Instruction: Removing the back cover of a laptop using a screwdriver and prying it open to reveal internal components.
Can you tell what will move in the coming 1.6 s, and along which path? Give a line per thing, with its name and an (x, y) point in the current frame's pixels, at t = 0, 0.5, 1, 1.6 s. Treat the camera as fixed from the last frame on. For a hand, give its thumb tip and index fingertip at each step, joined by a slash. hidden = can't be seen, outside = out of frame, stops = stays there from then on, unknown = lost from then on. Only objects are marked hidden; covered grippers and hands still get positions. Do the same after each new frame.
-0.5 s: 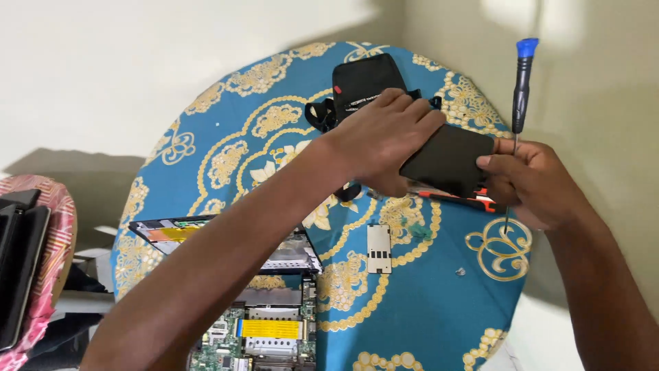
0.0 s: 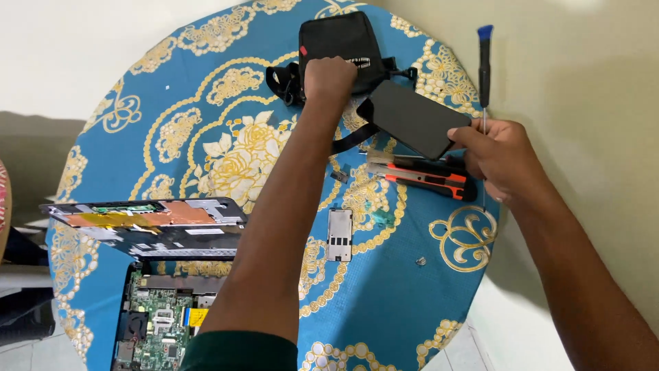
black smartphone: (414, 118) (363, 91) hidden hidden
screwdriver with blue cap: (484, 95) (393, 77) (384, 84) (422, 84)
black zippered pouch with strap: (342, 52) (347, 55) (343, 65) (339, 83)
left hand: (332, 93)/(340, 91) (341, 67)/(344, 57) (345, 93)/(349, 91) (372, 123)/(377, 123)
right hand: (453, 131)/(456, 136) (371, 98)/(375, 103) (370, 111)/(371, 113) (408, 104)/(396, 97)

